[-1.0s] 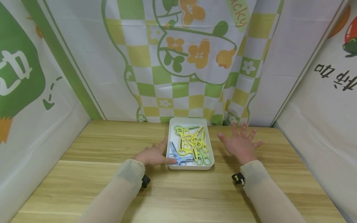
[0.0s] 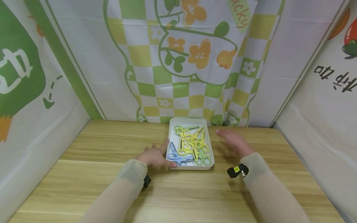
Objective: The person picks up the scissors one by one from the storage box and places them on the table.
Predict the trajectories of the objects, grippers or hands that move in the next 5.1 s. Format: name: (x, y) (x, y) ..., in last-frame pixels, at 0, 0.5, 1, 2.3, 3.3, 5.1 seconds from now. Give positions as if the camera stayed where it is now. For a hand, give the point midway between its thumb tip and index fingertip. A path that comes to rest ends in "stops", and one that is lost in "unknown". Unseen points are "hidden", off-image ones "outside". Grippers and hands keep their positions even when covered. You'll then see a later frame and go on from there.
yellow scissors: (203, 142) (203, 142) (203, 142) (203, 143) (204, 143) (266, 153)
right hand: (213, 130) (208, 132) (200, 139) (202, 149) (204, 144) (263, 161)

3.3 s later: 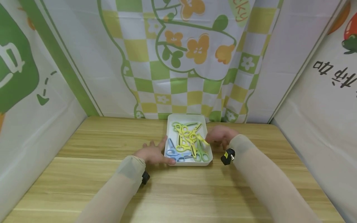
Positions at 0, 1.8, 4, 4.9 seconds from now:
yellow scissors: (202, 140) (264, 150) (276, 166) (276, 166)
right hand: (203, 141) (261, 157) (265, 149) (210, 132)

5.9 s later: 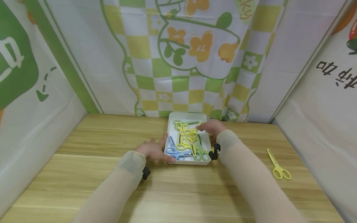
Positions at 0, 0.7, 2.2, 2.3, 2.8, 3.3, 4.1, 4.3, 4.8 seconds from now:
yellow scissors: (195, 130) (194, 132) (204, 128) (204, 128) (208, 130) (212, 136) (243, 145) (248, 147) (255, 153)
right hand: (196, 127) (193, 133) (201, 130) (202, 130) (205, 135) (212, 142) (238, 155) (243, 156) (254, 156)

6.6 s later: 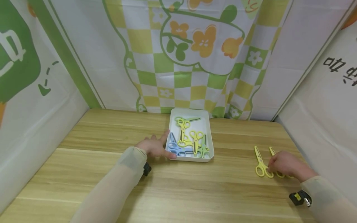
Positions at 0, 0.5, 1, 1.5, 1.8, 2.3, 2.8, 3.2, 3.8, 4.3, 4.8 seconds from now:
right hand: (262, 168) (252, 145) (217, 131) (201, 137) (200, 144) (204, 151) (204, 153) (205, 152) (205, 151) (207, 150) (209, 149)

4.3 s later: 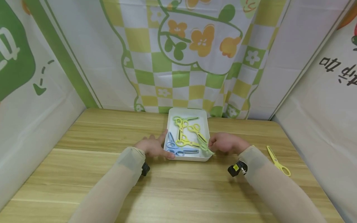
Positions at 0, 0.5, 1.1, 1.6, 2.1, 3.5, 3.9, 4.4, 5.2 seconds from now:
light green scissors: (204, 146) (206, 146) (216, 138) (227, 133) (242, 139) (243, 153) (243, 156) (241, 159) (240, 163)
right hand: (205, 149) (207, 149) (211, 143) (222, 140) (239, 144) (241, 157) (241, 160) (242, 161) (242, 151)

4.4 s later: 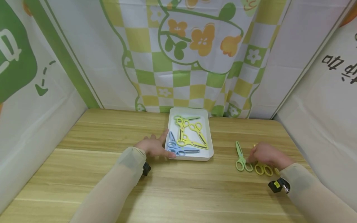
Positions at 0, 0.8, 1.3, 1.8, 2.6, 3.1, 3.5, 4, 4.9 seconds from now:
right hand: (243, 161) (244, 151) (227, 118) (201, 112) (190, 132) (187, 128) (184, 128) (184, 126) (196, 121)

